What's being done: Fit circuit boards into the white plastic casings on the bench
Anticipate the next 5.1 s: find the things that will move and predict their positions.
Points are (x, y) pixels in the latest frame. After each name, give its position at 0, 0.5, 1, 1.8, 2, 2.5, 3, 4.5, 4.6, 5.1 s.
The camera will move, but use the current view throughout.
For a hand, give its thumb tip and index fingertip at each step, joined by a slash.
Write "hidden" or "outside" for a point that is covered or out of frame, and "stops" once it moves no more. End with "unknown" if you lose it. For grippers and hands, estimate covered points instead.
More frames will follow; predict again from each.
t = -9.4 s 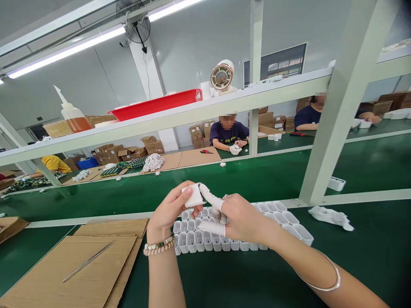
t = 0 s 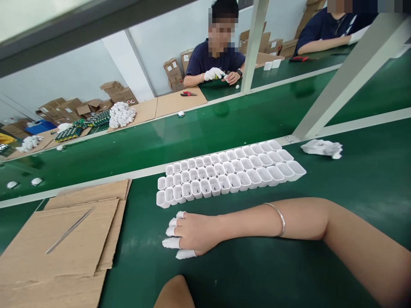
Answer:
white plastic casing: (161, 183) (161, 183) (161, 183) (161, 183) (161, 183) (161, 184) (156, 172) (118, 165) (117, 167) (94, 167)
right hand: (178, 258)/(172, 243) (178, 257)/(167, 240) (176, 250)/(162, 238) (171, 229)/(158, 210) (170, 229)/(157, 209) (172, 229)/(157, 208) (173, 232)/(158, 210) (173, 234)/(161, 213) stops

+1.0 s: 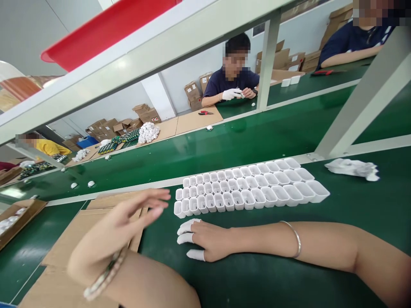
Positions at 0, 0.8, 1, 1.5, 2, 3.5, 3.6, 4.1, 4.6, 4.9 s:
white plastic casing: (179, 194) (179, 194) (179, 194) (178, 195) (175, 183) (148, 176) (147, 178) (133, 177) (108, 180) (83, 189)
left hand: (158, 205)/(160, 192) (183, 190)/(178, 192) (181, 190)/(179, 190) (180, 195)/(179, 194) (173, 182)/(168, 184) (161, 181)/(157, 166) (160, 184)/(157, 168) (155, 177)/(146, 180) (130, 170)/(124, 176) (108, 171)/(104, 179)
right hand: (190, 259)/(178, 245) (185, 237)/(175, 218) (185, 237)/(174, 217) (186, 238)/(174, 216) (187, 241)/(175, 218) (187, 243)/(177, 222) stops

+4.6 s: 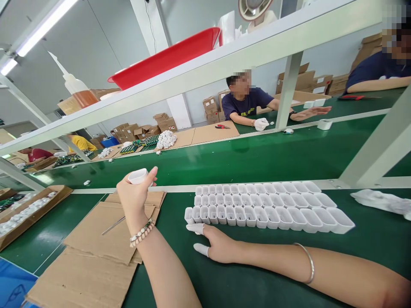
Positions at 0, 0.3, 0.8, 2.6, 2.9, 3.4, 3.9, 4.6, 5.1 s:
white plastic casing: (138, 176) (120, 181) (104, 187) (37, 200) hidden hidden hidden hidden hidden
circuit board with white padding: (133, 177) (133, 177) (133, 177) (173, 173) (201, 162) (301, 175) (284, 173) (262, 167) (242, 171)
left hand: (157, 170)/(150, 175) (141, 169)/(135, 175) (127, 173)/(120, 175) (117, 175)/(99, 176) (180, 172)/(181, 171) (226, 171)/(234, 171) (226, 168)/(234, 167) (231, 174)/(237, 162) (206, 212)/(194, 181)
right hand: (197, 249)/(188, 228) (197, 250)/(188, 228) (197, 250)/(188, 228) (174, 171)/(176, 168) (204, 173)/(201, 155) (269, 186)/(262, 158) (272, 186)/(259, 163) (251, 189)/(240, 171) (234, 175)/(230, 162)

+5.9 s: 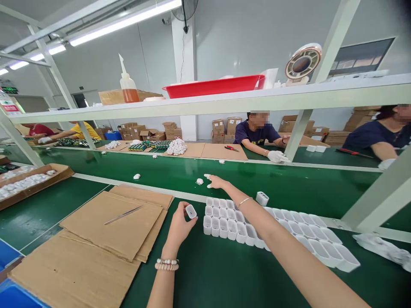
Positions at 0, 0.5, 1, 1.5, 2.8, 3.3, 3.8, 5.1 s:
white plastic casing: (191, 211) (206, 213) (235, 230) (236, 230) (239, 229) (243, 229) (245, 227) (247, 225)
circuit board with white padding: (200, 181) (213, 186) (255, 230) (250, 229) (246, 228) (244, 230) (239, 227) (236, 227)
left hand: (196, 217)/(192, 208) (208, 218)/(205, 205) (233, 238)/(235, 220) (233, 239)/(235, 221) (234, 239)/(233, 220) (235, 241)/(235, 222) (234, 238)/(231, 220) (233, 236)/(229, 219)
right hand: (205, 184)/(204, 180) (211, 189)/(209, 184) (254, 242)/(245, 227) (250, 242)/(242, 228) (252, 236)/(240, 227) (249, 239)/(237, 232) (248, 249)/(234, 230) (243, 245)/(237, 220)

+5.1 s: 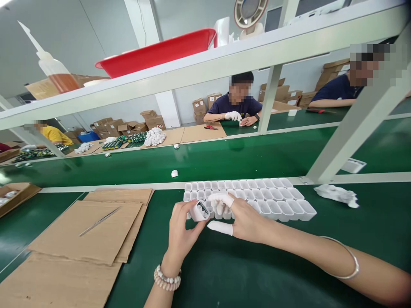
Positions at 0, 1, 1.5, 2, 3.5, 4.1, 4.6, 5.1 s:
white plastic casing: (200, 211) (229, 189) (244, 178) (244, 178) (244, 178) (244, 178) (244, 178) hidden
white plastic casing: hidden (183, 212) (179, 206) (195, 214) (193, 213) (195, 213) (198, 213) (222, 188)
circuit board with white padding: (175, 174) (175, 174) (190, 171) (196, 223) (196, 211) (200, 211) (203, 213) (237, 183)
left hand: (204, 218)/(198, 202) (184, 216)/(182, 217) (183, 211)/(179, 201) (199, 220)/(199, 203) (199, 219)/(195, 203) (199, 219)/(195, 204) (202, 220)/(198, 204) (203, 215)/(190, 196)
right hand: (211, 225)/(206, 202) (214, 173)/(213, 166) (194, 171)/(194, 168) (213, 222)/(201, 208) (213, 217)/(206, 205) (209, 229)/(204, 206) (206, 227)/(200, 207) (222, 190)/(226, 191)

